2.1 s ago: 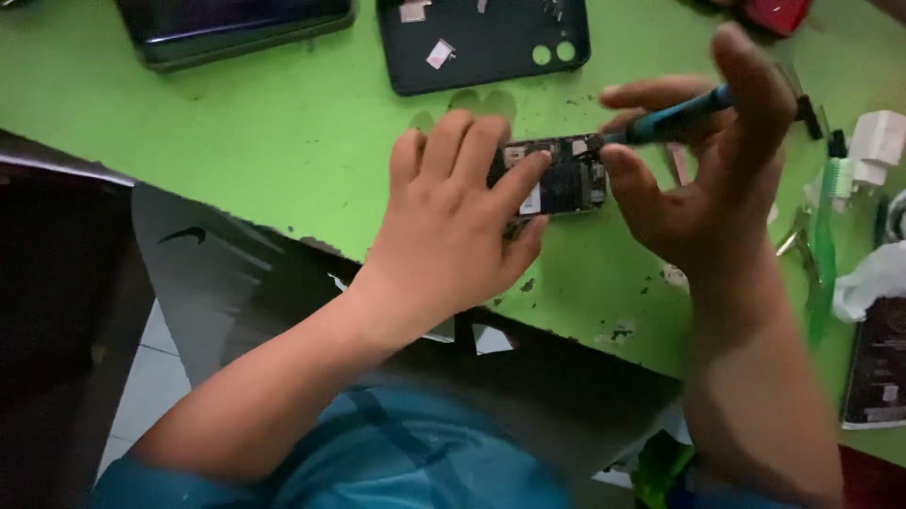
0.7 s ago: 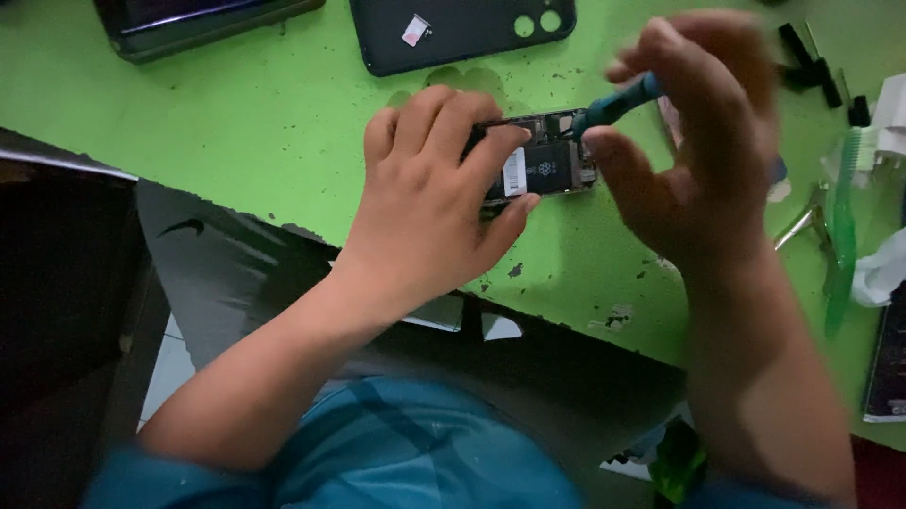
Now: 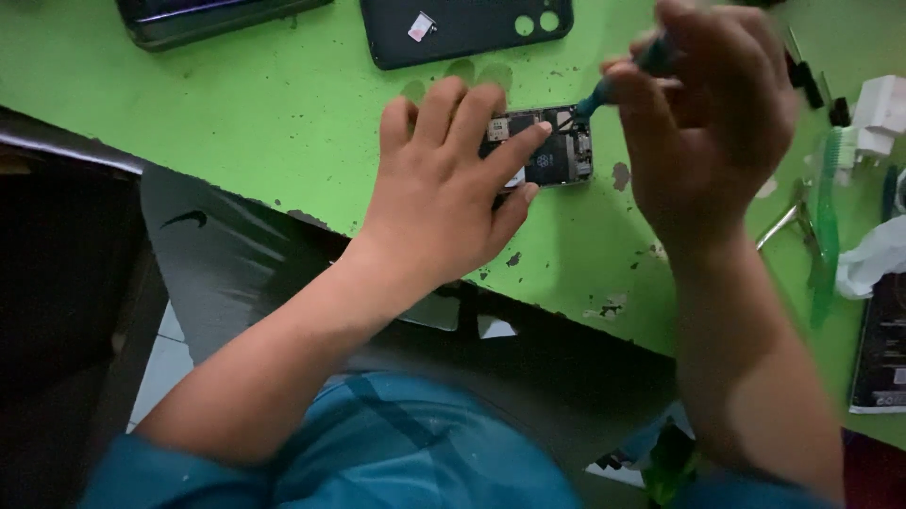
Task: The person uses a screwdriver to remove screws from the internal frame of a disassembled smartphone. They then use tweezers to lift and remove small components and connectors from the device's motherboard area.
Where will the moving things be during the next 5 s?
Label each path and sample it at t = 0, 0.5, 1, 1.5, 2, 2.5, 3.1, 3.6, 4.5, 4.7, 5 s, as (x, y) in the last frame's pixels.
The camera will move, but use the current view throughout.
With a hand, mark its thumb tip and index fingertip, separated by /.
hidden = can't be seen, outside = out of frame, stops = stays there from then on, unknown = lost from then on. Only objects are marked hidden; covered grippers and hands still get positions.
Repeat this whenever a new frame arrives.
blue precision screwdriver: (623, 76) (620, 75) (622, 75) (626, 68) (631, 73) (636, 72) (636, 82) (609, 134) stops
opened smartphone with exposed battery: (515, 153) (513, 155) (516, 154) (515, 154) (515, 155) (515, 156) (516, 170) stops
thin metal pry tool: hidden hidden hidden hidden hidden hidden hidden (698, 212) (697, 209) (698, 211) (718, 195)
left hand: (531, 188)/(534, 126) (531, 190)/(532, 125) (532, 191)/(534, 128) (532, 190)/(533, 127) (533, 190)/(530, 126) (532, 190)/(525, 123) (536, 198)/(504, 133) (520, 207)/(512, 137) (510, 195)/(514, 148) (518, 198)/(509, 147) (513, 215)/(513, 157)
right hand: (631, 56)/(666, 22) (638, 69)/(662, 24) (648, 75)/(669, 18) (614, 83)/(663, 27) (646, 69)/(686, 32) (644, 68)/(681, 41) (625, 85)/(641, 53) (899, 134)/(876, 185) (693, 240)/(707, 250) (695, 235)/(716, 250) (721, 245)/(733, 255)

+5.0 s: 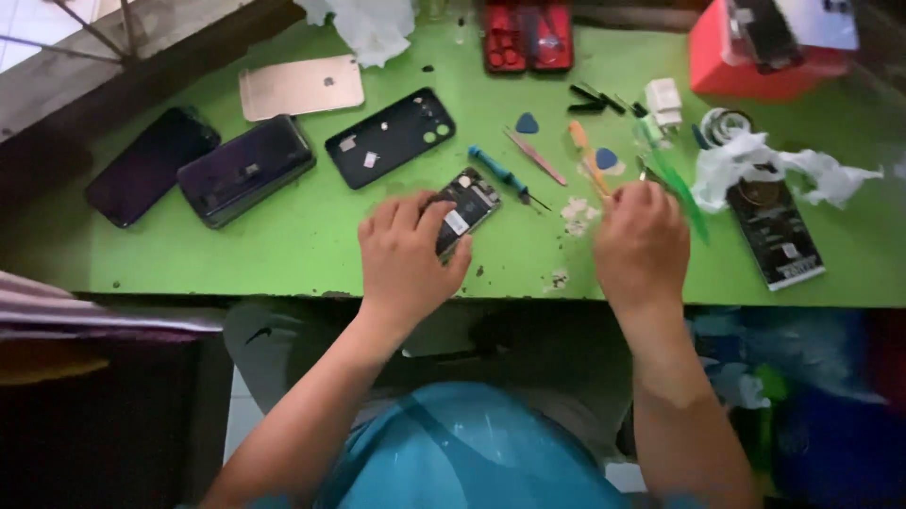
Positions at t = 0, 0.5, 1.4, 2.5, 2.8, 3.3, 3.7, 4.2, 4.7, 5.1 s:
opened smartphone with exposed battery: (454, 215) (443, 214) (446, 197) (447, 206) stops
thin metal pry tool: (596, 184) (504, 222) (534, 220) (502, 228) (500, 227) (499, 229) (494, 231) (489, 234) (494, 222) (491, 223)
left hand: (465, 240)/(450, 207) (449, 245)/(444, 203) (473, 211)/(459, 218) (447, 239)/(452, 189) stops
right hand: (605, 211)/(617, 214) (514, 227)/(500, 222) (542, 220)/(513, 207) (487, 221)/(483, 215) (485, 221)/(481, 215) (487, 223)/(479, 215) (482, 228)/(477, 221) (484, 243)/(478, 219) (502, 235)/(491, 221) (497, 235)/(492, 226)

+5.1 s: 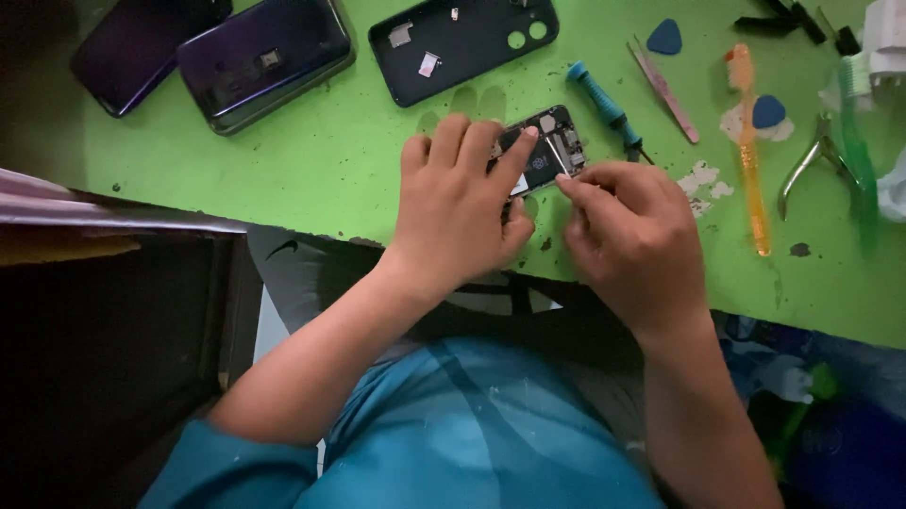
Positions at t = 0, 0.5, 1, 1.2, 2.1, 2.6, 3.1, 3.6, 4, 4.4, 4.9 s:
thin metal pry tool: (568, 178) (567, 180) (577, 180) (581, 181) (577, 181) (580, 180) (588, 180) (585, 197) (601, 198) (708, 181) (683, 179)
left hand: (509, 204)/(530, 131) (511, 202)/(536, 136) (513, 201)/(542, 133) (514, 198)/(543, 132) (519, 201)/(531, 133) (516, 198)/(535, 131) (519, 198)/(538, 134) (527, 175)/(531, 157) (519, 171)/(516, 143) (539, 195)/(541, 158) (422, 57)/(414, 57)
right hand: (575, 202)/(571, 189) (575, 203)/(566, 189) (584, 196)/(578, 182) (588, 196)/(579, 179) (576, 196)/(576, 184) (587, 194)/(577, 183) (593, 194)/(579, 178) (591, 205)/(580, 196) (613, 207)/(603, 201) (709, 185)/(710, 190) (687, 187)/(703, 182)

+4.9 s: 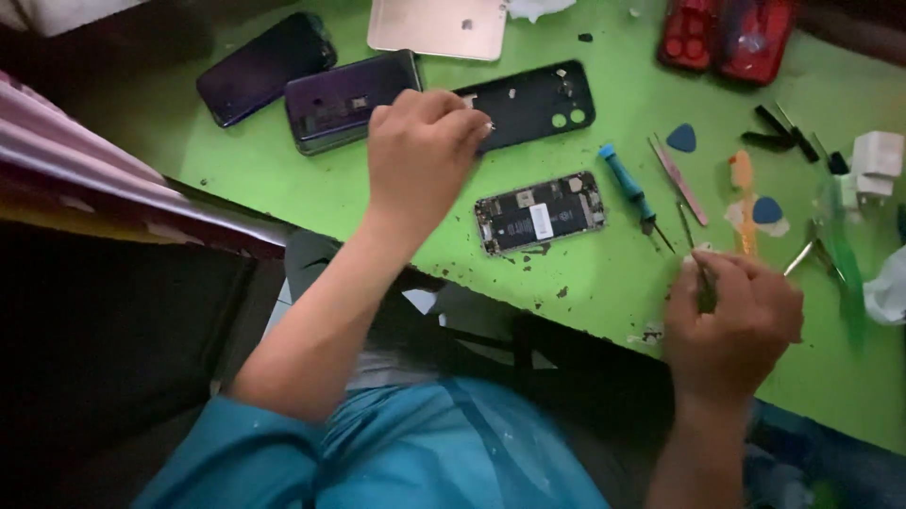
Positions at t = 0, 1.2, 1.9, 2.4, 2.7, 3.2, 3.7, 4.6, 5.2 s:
blue precision screwdriver: (631, 192) (631, 192) (775, 15) (705, 52) (703, 51) (706, 48) (687, 52) (716, 98) (712, 97)
left hand: (486, 121)/(480, 120) (509, 360)/(511, 344) (497, 176)/(466, 112) (507, 184)/(492, 129) (507, 180)/(491, 125) (507, 168)/(495, 128) (503, 93)/(505, 100) (549, 107)/(573, 135) (551, 103)/(574, 130)
right hand: (697, 262)/(711, 260) (692, 262)/(705, 257) (714, 53)/(765, 27) (673, 77)/(771, 23) (668, 75)/(779, 13) (669, 69)/(782, 16) (661, 65)/(771, 15) (634, 109)/(807, 83) (630, 106)/(810, 79)

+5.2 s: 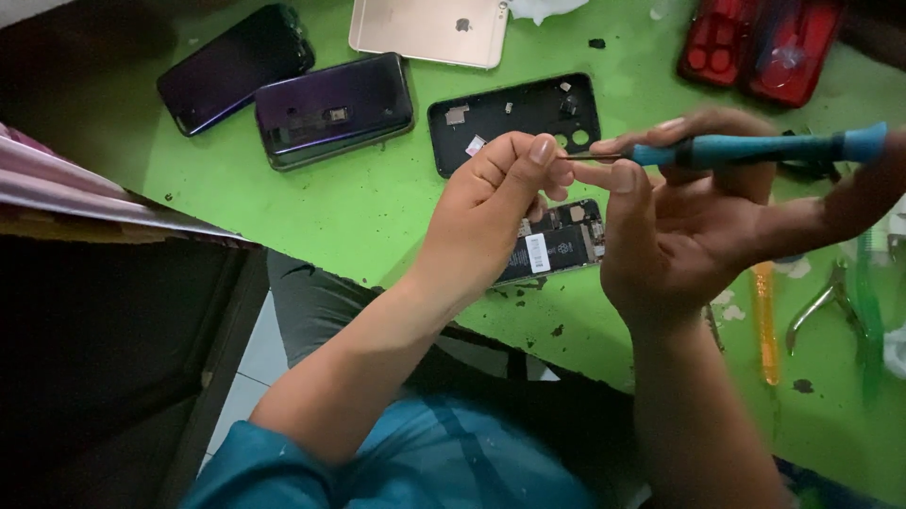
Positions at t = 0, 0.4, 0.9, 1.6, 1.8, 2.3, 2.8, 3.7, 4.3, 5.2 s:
blue precision screwdriver: (736, 150) (729, 149) (751, 109) (679, 216) (661, 214) (642, 220) (612, 223) (577, 231) (637, 263) (719, 306)
left hand: (544, 145)/(572, 171) (544, 145)/(571, 165) (537, 200)/(554, 187) (548, 283)/(568, 232) (547, 280)/(562, 234) (545, 281)/(563, 233) (545, 282)/(562, 234) (543, 284)/(559, 237) (544, 284)/(565, 235) (512, 229)/(497, 181)
right hand: (638, 143)/(869, 168) (638, 146)/(882, 116) (671, 133)/(878, 83) (646, 208)/(783, 210) (637, 210)/(753, 204) (628, 215)/(729, 215) (621, 224)/(688, 222) (617, 199)/(691, 241) unknown

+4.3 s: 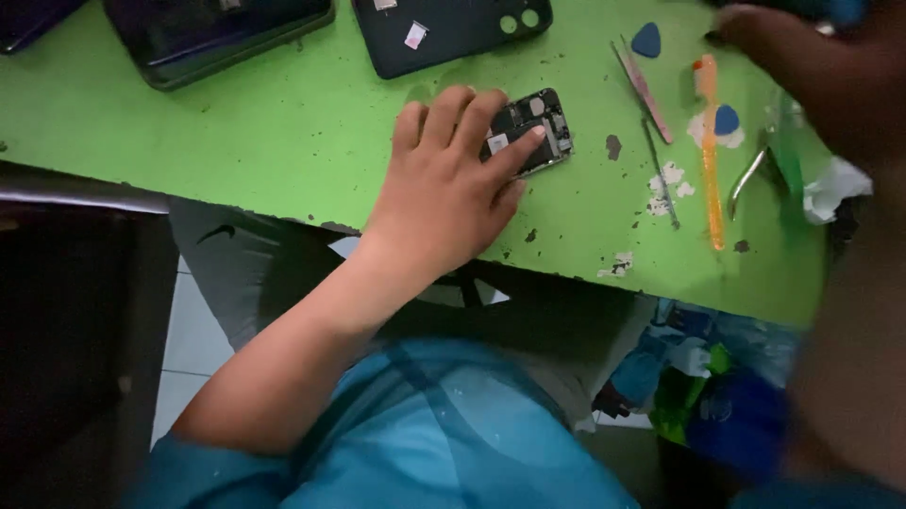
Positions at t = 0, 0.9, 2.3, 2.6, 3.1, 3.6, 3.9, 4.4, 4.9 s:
blue precision screwdriver: (631, 135) (688, 186) (679, 187) (688, 180) outside outside outside outside outside
left hand: (519, 187)/(535, 129) (487, 121)/(458, 70) (440, 90)/(423, 26) (455, 44)/outside (464, 37)/outside (473, 44)/outside (490, 57)/outside unknown

